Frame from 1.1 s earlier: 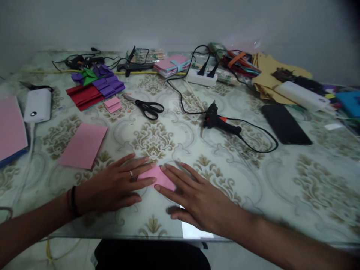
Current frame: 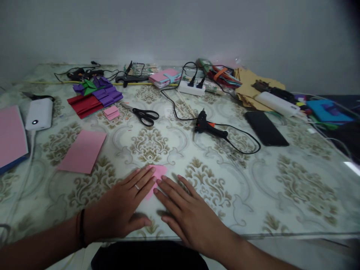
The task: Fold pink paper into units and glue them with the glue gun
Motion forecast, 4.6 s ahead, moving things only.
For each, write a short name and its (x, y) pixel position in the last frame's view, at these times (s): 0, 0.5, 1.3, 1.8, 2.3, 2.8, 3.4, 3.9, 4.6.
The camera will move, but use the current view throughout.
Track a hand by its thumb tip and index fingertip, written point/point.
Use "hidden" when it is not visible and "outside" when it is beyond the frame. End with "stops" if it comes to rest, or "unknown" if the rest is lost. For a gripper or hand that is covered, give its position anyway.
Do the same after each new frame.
folded pink paper: (155, 179) (154, 176) (153, 174) (153, 177) (149, 177) (150, 177) (148, 181) (147, 182) (143, 183)
left hand: (150, 220)/(159, 182) (153, 230)/(159, 183) (157, 248)/(161, 185) (156, 246)/(162, 183) (157, 245)/(161, 190) (157, 245)/(162, 189) (136, 198)/(155, 198) (141, 204)/(148, 187) (125, 203)/(133, 182)
right hand: (161, 215)/(153, 191) (154, 211)/(148, 183) (146, 216)/(147, 173) (163, 202)/(160, 173) (151, 191)/(149, 167) (152, 193)/(155, 167) (162, 199)/(150, 185) (153, 214)/(145, 191) (155, 217)/(146, 189)

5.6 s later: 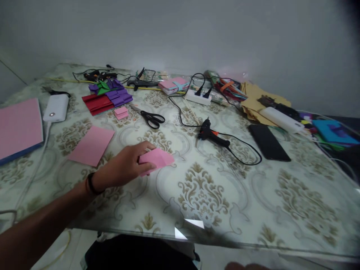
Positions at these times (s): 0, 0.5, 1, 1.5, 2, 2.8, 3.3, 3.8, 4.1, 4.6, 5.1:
folded pink paper: (157, 158) (154, 152) (160, 162) (161, 168) (162, 171) (161, 175) (158, 178) (155, 166) (158, 163) (159, 166) (159, 158)
left hand: (155, 164)/(154, 159) (155, 148)/(148, 155) (158, 158)/(151, 164) (157, 157)/(156, 157) (152, 158)/(154, 162) (157, 162)/(155, 169) (158, 162)/(154, 170) (154, 151)/(151, 160) (153, 150)/(151, 157) (156, 156)/(154, 161) (160, 160)/(155, 162)

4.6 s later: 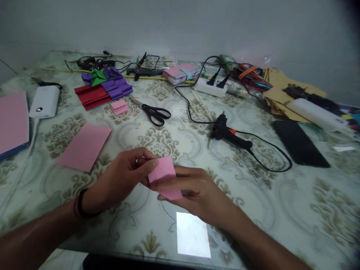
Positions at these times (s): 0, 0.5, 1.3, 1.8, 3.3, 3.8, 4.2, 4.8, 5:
folded pink paper: (164, 177) (165, 168) (160, 175) (162, 182) (162, 184) (159, 181) (160, 186) (162, 192) (161, 193)
left hand: (160, 163)/(158, 169) (165, 172)/(158, 172) (162, 171)/(156, 179) (164, 174)/(155, 186) (164, 177)/(164, 182) (164, 173)/(162, 177) (163, 180)/(159, 190) (167, 186)/(162, 198) (164, 184)/(160, 196)
right hand: (157, 197)/(149, 192) (168, 175)/(172, 155) (162, 174)/(171, 182) (166, 170)/(170, 183) (168, 178)/(171, 186) (169, 172)/(170, 179) (169, 177)/(171, 184) (174, 187)/(177, 192) (178, 183)/(178, 187)

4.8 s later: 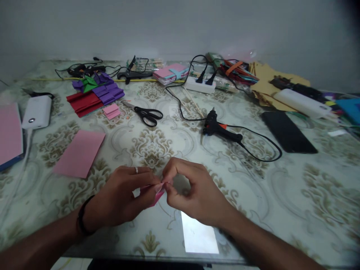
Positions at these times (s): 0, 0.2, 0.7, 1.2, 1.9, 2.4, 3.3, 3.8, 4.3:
folded pink paper: (156, 192) (154, 193) (155, 170) (157, 175) (151, 170) (152, 167) (159, 161) (161, 162) (163, 164)
left hand: (160, 186)/(156, 198) (157, 183)/(154, 195) (155, 169)/(156, 175) (158, 180)/(148, 188) (151, 171)/(144, 184) (155, 168)/(156, 180) (146, 166)/(150, 142) (151, 167)/(158, 150) (154, 177)/(158, 157)
right hand: (167, 186)/(169, 190) (170, 182)/(170, 185) (158, 175)/(163, 181) (162, 182)/(162, 186) (177, 172)/(177, 173) (159, 179)/(156, 170) (164, 178)/(161, 157) (165, 176)/(163, 156) (166, 165)/(164, 160)

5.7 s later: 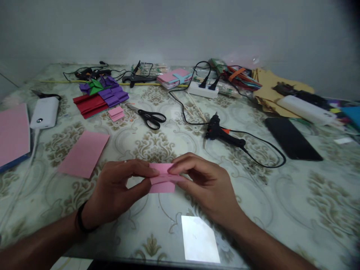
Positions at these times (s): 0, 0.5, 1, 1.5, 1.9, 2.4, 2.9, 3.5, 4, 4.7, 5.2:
folded pink paper: (163, 178) (162, 176) (164, 179) (162, 178) (169, 177) (169, 178) (166, 182) (164, 188) (169, 176) (162, 174) (164, 174)
left hand: (156, 178)/(158, 178) (158, 170)/(150, 175) (158, 181)/(156, 183) (158, 176)/(149, 180) (162, 182)/(154, 188) (163, 183)/(160, 171) (162, 181)/(164, 184) (161, 178)/(163, 180) (165, 184)/(160, 189) (160, 172)/(157, 181) (159, 171)/(162, 184)
right hand: (168, 175)/(170, 176) (163, 174)/(169, 173) (166, 178)/(164, 182) (165, 176)/(173, 177) (166, 176)/(173, 165) (164, 177)/(166, 177) (165, 179)/(165, 186) (158, 181)/(161, 188) (167, 168)/(170, 178) (162, 173)/(168, 181) (163, 174)/(167, 178)

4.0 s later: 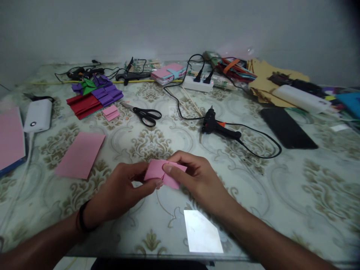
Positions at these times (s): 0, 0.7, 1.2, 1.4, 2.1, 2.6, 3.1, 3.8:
folded pink paper: (164, 173) (157, 171) (159, 171) (158, 167) (159, 179) (156, 186) (155, 178) (157, 172)
left hand: (161, 181)/(157, 186) (155, 170)/(153, 178) (154, 169)/(158, 181) (150, 164)/(158, 175) (154, 180)/(154, 187) (155, 183)/(154, 194) (154, 171)/(154, 182) (152, 170)/(147, 181)
right hand: (161, 165)/(166, 174) (156, 170)/(164, 177) (157, 171)/(162, 175) (159, 166)/(162, 173) (158, 176)/(160, 181) (156, 179)/(159, 185) (155, 176)/(159, 181) (158, 177)/(162, 160)

